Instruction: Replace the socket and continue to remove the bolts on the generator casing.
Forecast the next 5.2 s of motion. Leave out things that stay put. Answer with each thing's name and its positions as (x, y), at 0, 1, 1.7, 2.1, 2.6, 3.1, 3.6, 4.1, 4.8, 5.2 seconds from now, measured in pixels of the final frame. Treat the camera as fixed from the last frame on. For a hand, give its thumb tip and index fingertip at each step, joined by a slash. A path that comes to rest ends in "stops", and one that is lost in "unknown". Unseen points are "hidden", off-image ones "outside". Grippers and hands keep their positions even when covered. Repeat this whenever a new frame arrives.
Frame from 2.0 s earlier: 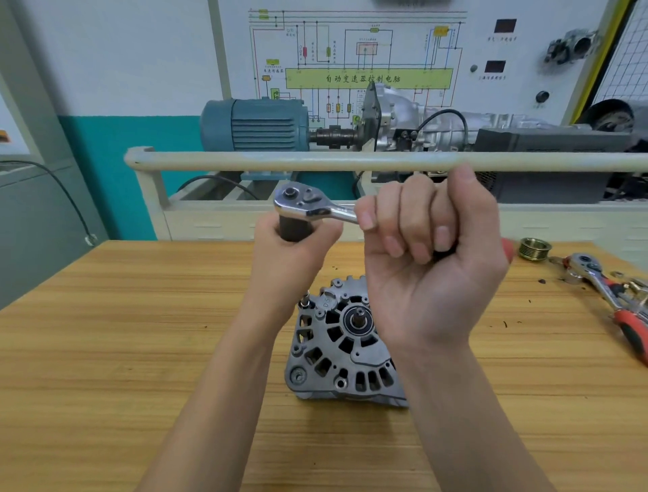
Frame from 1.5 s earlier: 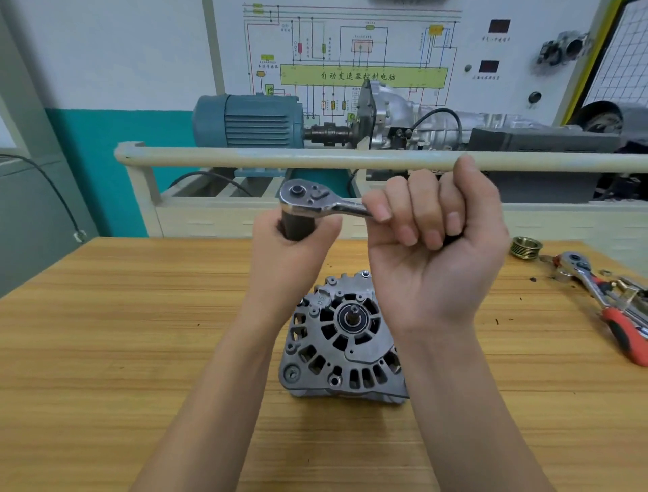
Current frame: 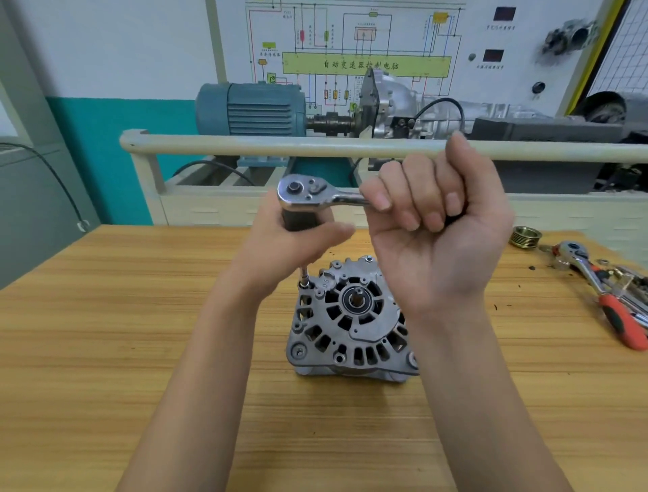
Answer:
red-handled ratchet wrench: (353, 197) (362, 193) (353, 198) (358, 204) (341, 208) (347, 197) (357, 194) (372, 201) (364, 194) (365, 207)
black-handled socket driver: (302, 227) (305, 218) (298, 216) (302, 232) (289, 235) (293, 218) (300, 215) (311, 227) (304, 215) (309, 238)
left hand: (357, 232)/(321, 246) (346, 205)/(333, 222) (342, 205)/(319, 219) (365, 237)/(323, 248) (345, 239)/(310, 257) (342, 210)/(313, 226) (341, 203)/(319, 217) (366, 218)/(334, 237) (347, 203)/(329, 221) (368, 239)/(325, 249)
right hand: (433, 141)/(452, 215) (443, 141)/(457, 213) (439, 152)/(448, 226) (430, 139)/(457, 205) (418, 142)/(446, 214) (430, 146)/(446, 222) (439, 145)/(453, 219) (453, 140)/(472, 210) (447, 146)/(463, 215) (438, 135)/(468, 200)

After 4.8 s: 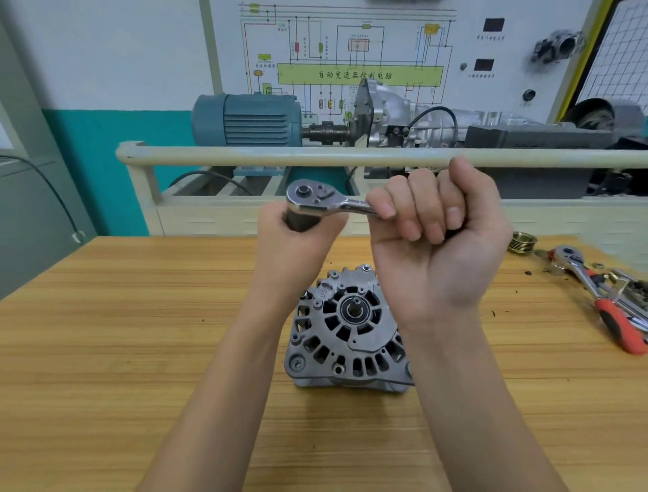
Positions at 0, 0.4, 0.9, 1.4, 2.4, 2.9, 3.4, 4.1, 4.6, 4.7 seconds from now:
red-handled ratchet wrench: (360, 207) (361, 219) (349, 215) (350, 211) (348, 230) (342, 220) (333, 228) (340, 226) stops
black-handled socket driver: (301, 227) (306, 251) (295, 237) (295, 226) (292, 258) (291, 244) (287, 224) stops
left hand: (343, 215)/(326, 233) (365, 250)/(323, 262) (350, 231)/(318, 249) (333, 218)/(313, 232) (350, 270)/(305, 282) (348, 252)/(311, 263) (325, 217)/(305, 238) (334, 225)/(311, 241) (332, 205)/(310, 225) (336, 219)/(311, 235)
right hand: (441, 159)/(458, 228) (431, 149)/(463, 212) (428, 161)/(454, 233) (428, 166)/(442, 242) (421, 159)/(450, 234) (424, 158)/(444, 242) (417, 188)/(421, 277) (416, 174)/(428, 260) (420, 184)/(427, 269) (418, 178)/(430, 264)

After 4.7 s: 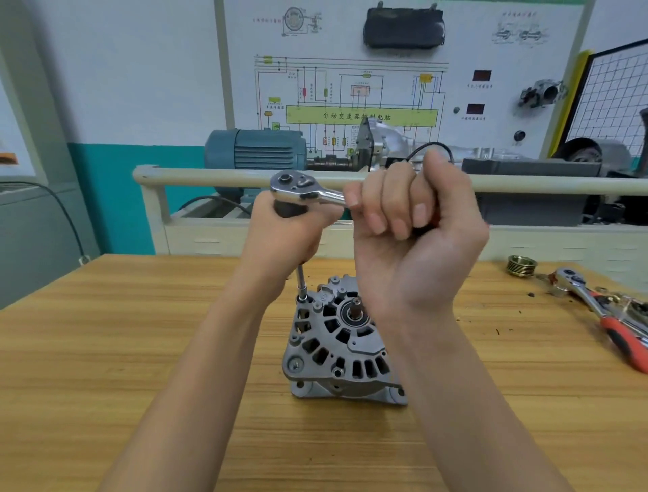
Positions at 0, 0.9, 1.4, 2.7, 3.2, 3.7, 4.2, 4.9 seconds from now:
red-handled ratchet wrench: (340, 198) (357, 199) (349, 200) (368, 180) (368, 164) (366, 172) (365, 172) (376, 180)
black-handled socket driver: (293, 215) (300, 231) (298, 237) (295, 222) (298, 216) (293, 212) (292, 213) (300, 215)
left hand: (336, 210)/(312, 224) (354, 240)/(315, 251) (356, 247)/(318, 260) (348, 234)/(308, 242) (340, 213)/(313, 229) (329, 204)/(310, 222) (327, 205)/(312, 219) (330, 204)/(321, 227)
right hand: (409, 156)/(422, 226) (419, 140)/(446, 201) (411, 135)/(441, 196) (408, 121)/(371, 170) (378, 149)/(363, 148) (361, 177)/(371, 166) (360, 173)/(375, 172) (379, 173)/(411, 188)

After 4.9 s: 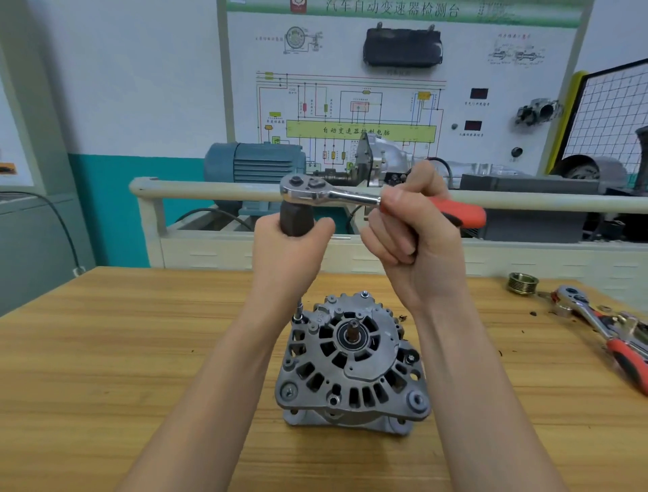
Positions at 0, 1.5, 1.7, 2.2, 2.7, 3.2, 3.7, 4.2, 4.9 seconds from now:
red-handled ratchet wrench: (375, 201) (390, 196) (377, 181) (371, 182) (365, 188) (375, 185) (372, 185) (372, 185) (367, 183)
black-handled socket driver: (297, 233) (312, 243) (308, 242) (303, 241) (290, 231) (299, 234) (311, 246) (297, 235) (294, 236)
left hand: (328, 223)/(318, 246) (360, 237)/(326, 258) (354, 233)/(324, 256) (351, 234)/(320, 255) (337, 210)/(310, 235) (340, 210)/(321, 233) (361, 241)/(327, 262) (338, 221)/(316, 243) (340, 231)/(316, 247)
right hand: (378, 193)/(412, 210) (408, 160)/(406, 196) (407, 166)/(376, 167) (389, 175)/(373, 158) (375, 191)/(374, 169) (389, 181)/(382, 164) (393, 177)/(369, 163) (383, 180)/(376, 163) (379, 181)/(365, 166)

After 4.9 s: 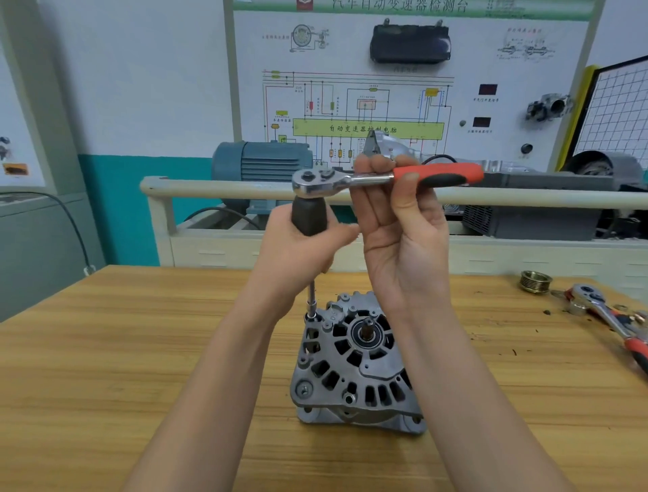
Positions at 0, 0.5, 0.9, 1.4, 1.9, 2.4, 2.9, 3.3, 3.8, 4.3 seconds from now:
red-handled ratchet wrench: (386, 179) (384, 183) (390, 177) (393, 181) (376, 184) (389, 178) (387, 180) (383, 178) (372, 184) (379, 182)
black-handled socket driver: (310, 233) (303, 226) (319, 239) (319, 238) (298, 228) (308, 228) (315, 238) (305, 232) (296, 224) (299, 228)
left hand: (356, 228)/(332, 244) (339, 221)/(322, 234) (364, 236)/(336, 251) (361, 237)/(335, 247) (336, 219)/(319, 232) (342, 219)/(326, 236) (356, 227)/(339, 248) (344, 221)/(326, 237) (328, 220)/(315, 230) (338, 230)/(318, 239)
right hand: (398, 177)/(383, 162) (396, 183)/(386, 163) (410, 170)/(392, 154) (405, 171)/(391, 151) (378, 182)/(371, 169) (396, 173)/(384, 158) (404, 172)/(389, 160) (389, 173)/(373, 157) (373, 185)/(358, 172) (383, 179)/(364, 166)

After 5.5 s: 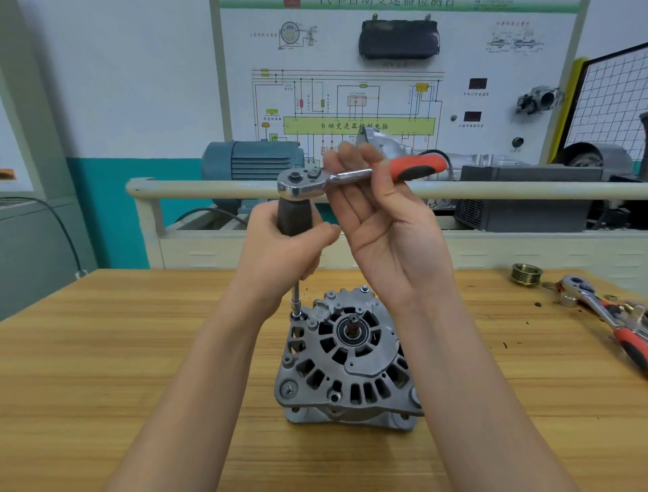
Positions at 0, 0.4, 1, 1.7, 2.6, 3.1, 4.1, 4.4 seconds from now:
red-handled ratchet wrench: (363, 174) (361, 173) (364, 189) (350, 186) (360, 175) (367, 177) (357, 178) (360, 176)
black-handled socket driver: (295, 233) (287, 229) (287, 227) (275, 223) (290, 233) (292, 232) (281, 222) (284, 229)
left hand: (332, 231)/(308, 245) (326, 223)/(308, 237) (323, 223)/(308, 232) (313, 214)/(298, 232) (336, 241)/(303, 249) (329, 230)/(308, 240) (312, 220)/(298, 234) (321, 228)/(304, 240)
right hand: (378, 168)/(352, 151) (365, 166)/(345, 151) (353, 192)/(349, 176) (334, 191)/(328, 175) (373, 168)/(347, 148) (371, 171)/(349, 149) (346, 177)/(340, 159) (361, 171)/(340, 152)

